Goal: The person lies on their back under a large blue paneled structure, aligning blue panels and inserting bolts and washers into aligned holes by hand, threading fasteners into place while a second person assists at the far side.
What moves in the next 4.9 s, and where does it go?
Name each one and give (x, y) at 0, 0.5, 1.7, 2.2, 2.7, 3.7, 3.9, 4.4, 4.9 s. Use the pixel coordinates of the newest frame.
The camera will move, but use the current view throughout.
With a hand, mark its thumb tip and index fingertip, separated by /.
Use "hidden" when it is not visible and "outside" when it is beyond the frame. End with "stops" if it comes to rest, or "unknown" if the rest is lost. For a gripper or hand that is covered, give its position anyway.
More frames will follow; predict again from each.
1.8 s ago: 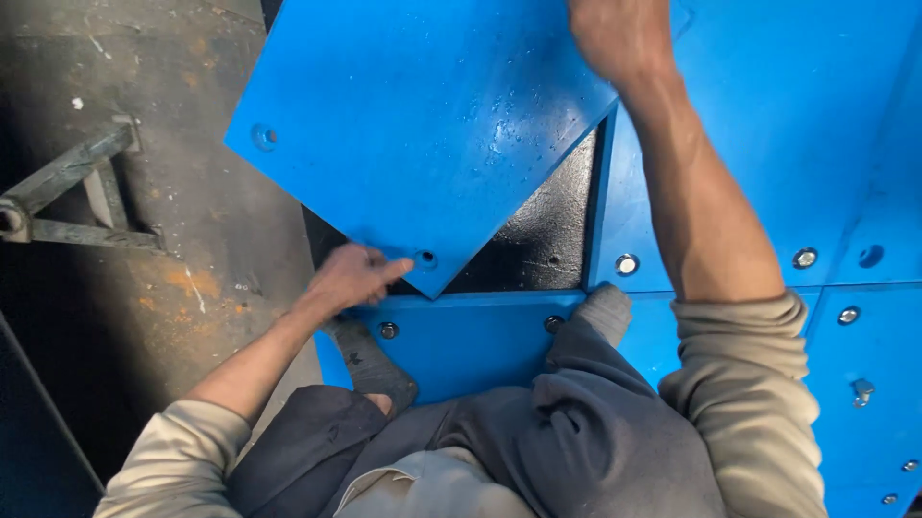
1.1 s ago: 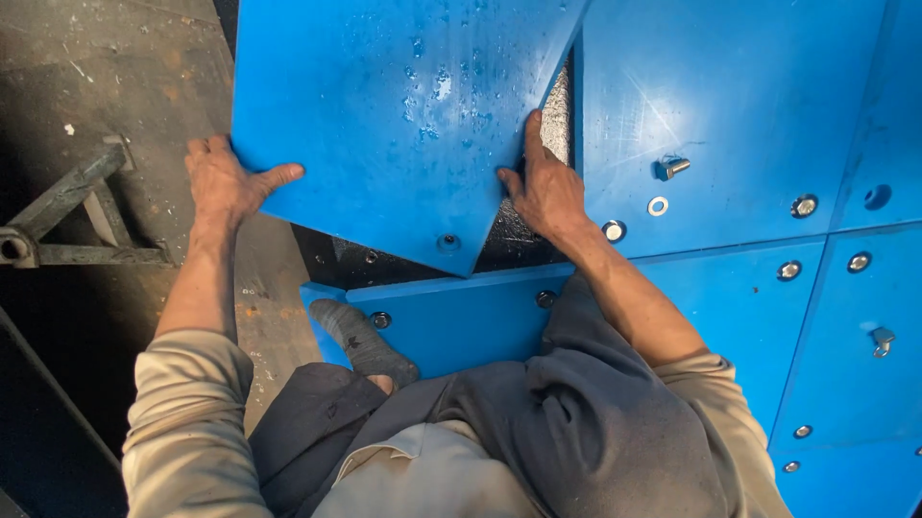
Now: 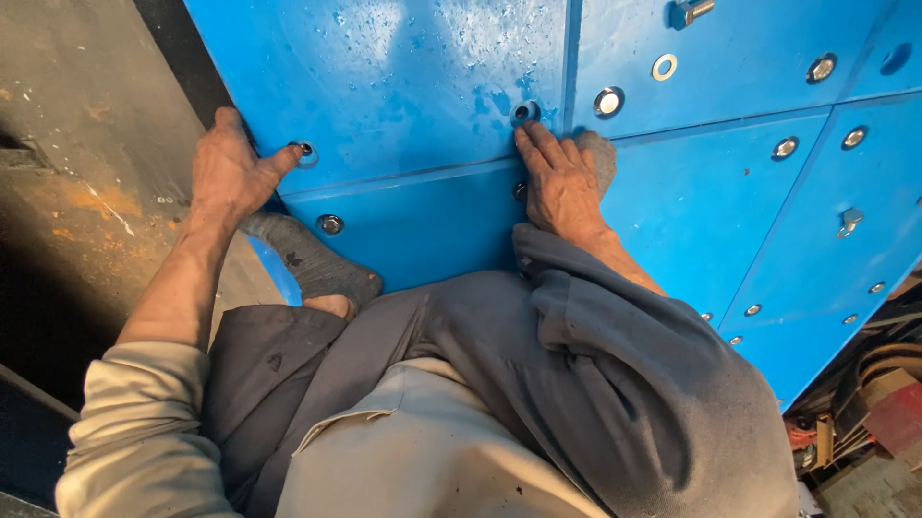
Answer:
blue panel with corner holes: (392, 69) (365, 66) (310, 58) stops
steel hex bolt: (690, 11) (690, 11) (609, 22) (431, 118) (440, 103) (454, 111) (468, 101) (474, 94) (464, 95)
flat steel washer: (664, 66) (664, 66) (591, 40) (416, 106) (432, 94) (461, 118) (483, 106) (486, 100) (471, 99)
left hand: (298, 152)/(246, 127) (279, 156)/(230, 131) (463, 136)/(455, 125) (456, 110)/(460, 112) (446, 107)/(448, 94) (472, 132)/(475, 115) (472, 105)/(476, 86) (405, 55)/(399, 41) (471, 110)/(467, 83)
right hand: (544, 173)/(523, 126) (609, 106)/(631, 69) (610, 43)/(625, 28) (494, 130)/(494, 110) (485, 131)/(486, 107) (483, 140)/(490, 124) (498, 130)/(508, 113) (502, 119)/(514, 100) (495, 122)/(497, 103)

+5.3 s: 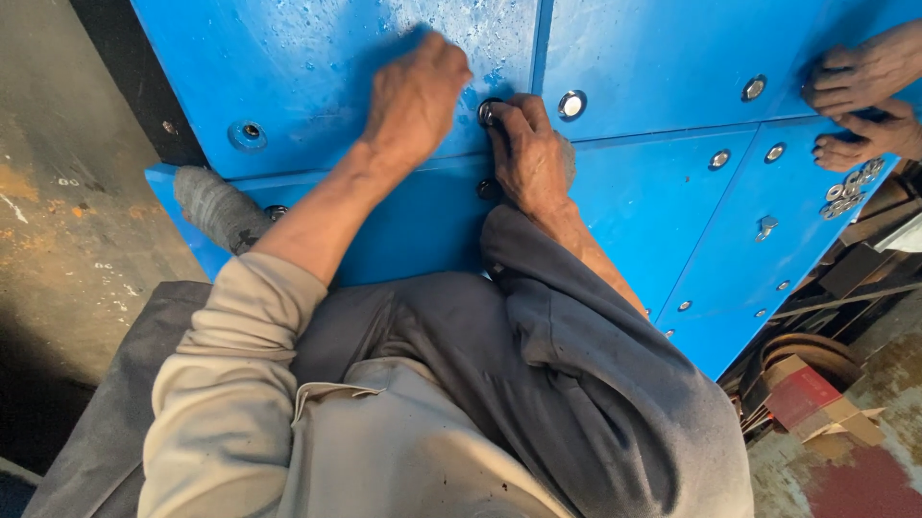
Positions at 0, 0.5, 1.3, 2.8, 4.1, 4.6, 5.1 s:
blue panel with corner holes: (339, 65) (361, 30) outside (349, 36) (367, 62) stops
steel hex bolt: (490, 112) (488, 122) (515, 134) (479, 123) (493, 114) stops
right hand: (491, 125)/(494, 107) (497, 134)/(492, 116) (519, 145)/(529, 133) (475, 135)/(488, 116) (490, 128)/(502, 115) (492, 126)/(501, 109) (495, 128)/(506, 117)

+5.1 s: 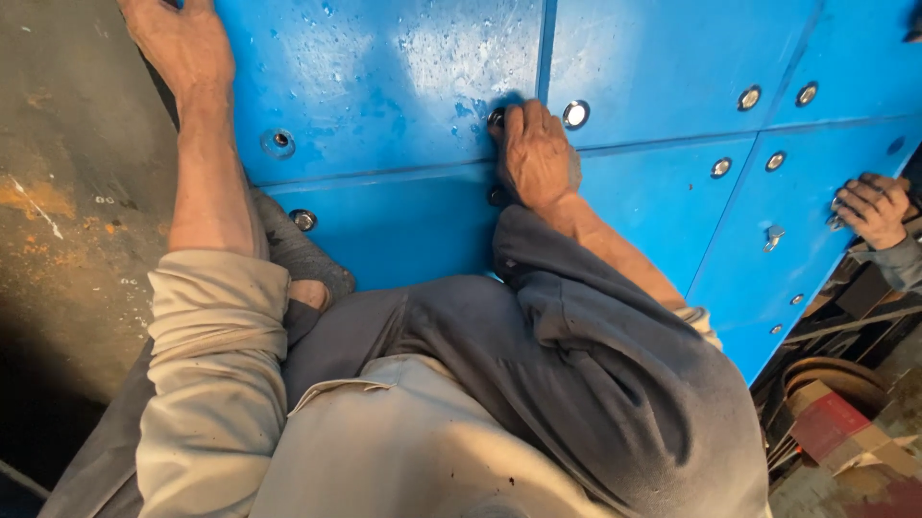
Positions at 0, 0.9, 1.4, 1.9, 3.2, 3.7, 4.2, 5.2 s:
blue panel with corner holes: (377, 72) (345, 60) (373, 12) (351, 66) (393, 72) hidden hidden (373, 88)
steel hex bolt: (497, 118) (495, 121) (521, 130) (501, 132) (501, 118) (497, 122) (497, 120) hidden
right hand: (500, 133)/(510, 123) (505, 138)/(510, 125) (526, 142)/(523, 127) (495, 142)/(512, 130) (504, 129)/(515, 118) (503, 135)/(511, 122) (497, 128)/(512, 115) (491, 147)/(489, 123)

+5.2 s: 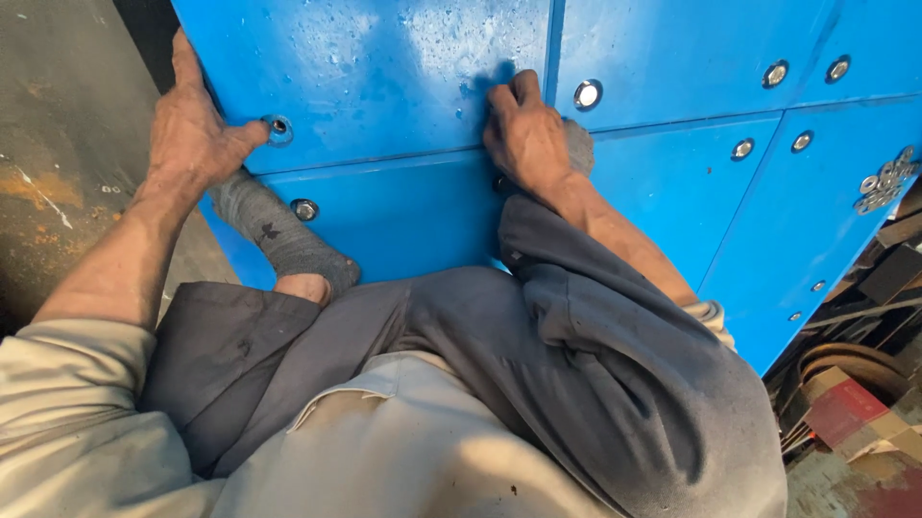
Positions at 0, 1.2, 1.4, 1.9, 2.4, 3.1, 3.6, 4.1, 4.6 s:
blue panel with corner holes: (375, 69) (396, 83) stops
steel hex bolt: hidden (612, 131) (602, 124) (610, 122) (587, 111) (524, 87) (492, 95) stops
flat steel washer: hidden hidden (409, 10) (394, 14) (380, 18) hidden hidden hidden hidden
left hand: (258, 127)/(178, 17) (424, 30)/(424, 40) (413, 15)/(413, 25) outside outside/(380, 15) (370, 8)/(385, 19) (362, 20)/(375, 46) (366, 34)/(377, 53) (370, 39)/(376, 56)
right hand: (499, 126)/(496, 101) (632, 109)/(610, 106) (626, 106)/(605, 106) (634, 108)/(616, 106) (609, 102)/(608, 89) (528, 99)/(531, 74) (503, 108)/(494, 90) (510, 114)/(500, 99) (511, 106)/(503, 86)

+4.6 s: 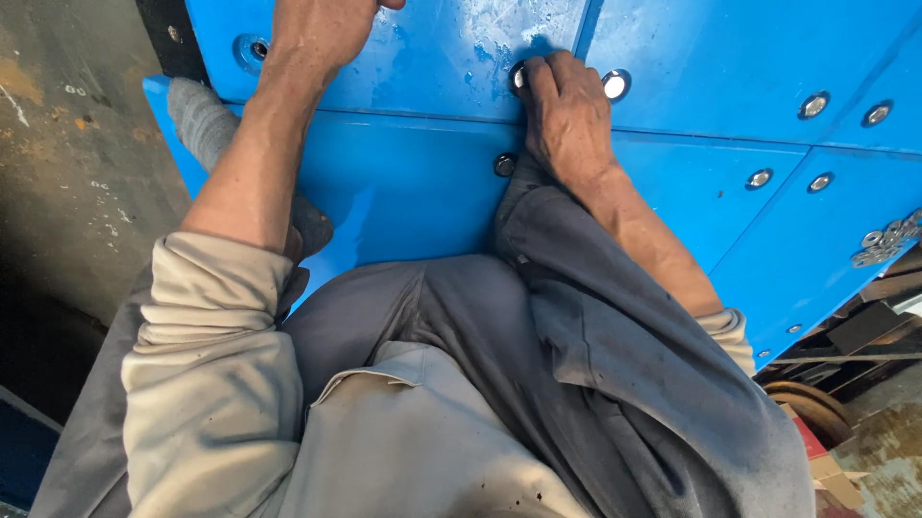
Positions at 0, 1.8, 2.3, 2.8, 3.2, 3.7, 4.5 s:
steel hex bolt: (520, 78) (501, 81) (505, 85) (506, 86) hidden hidden hidden
left hand: outside/(392, 6) outside unknown
right hand: (535, 90)/(530, 66) (521, 90)/(527, 63) (520, 82)/(541, 63) (524, 91)/(537, 60) outside outside outside

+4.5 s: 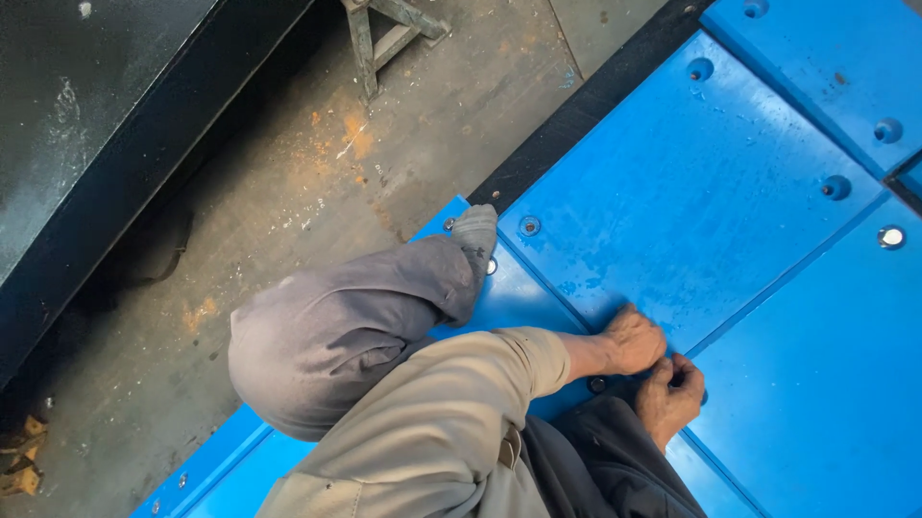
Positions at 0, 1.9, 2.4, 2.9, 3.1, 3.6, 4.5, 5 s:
blue panel with corner holes: (694, 194) (694, 194) (694, 194) (694, 194) (694, 194) (694, 194) (507, 405) (505, 410)
left hand: (652, 351)/(645, 350) (658, 428)/(659, 412) (711, 398)/(707, 382) (689, 371)/(682, 362) (552, 371)/(550, 353) (397, 357)/(395, 331) (402, 354)/(403, 327) (397, 356)/(395, 336)

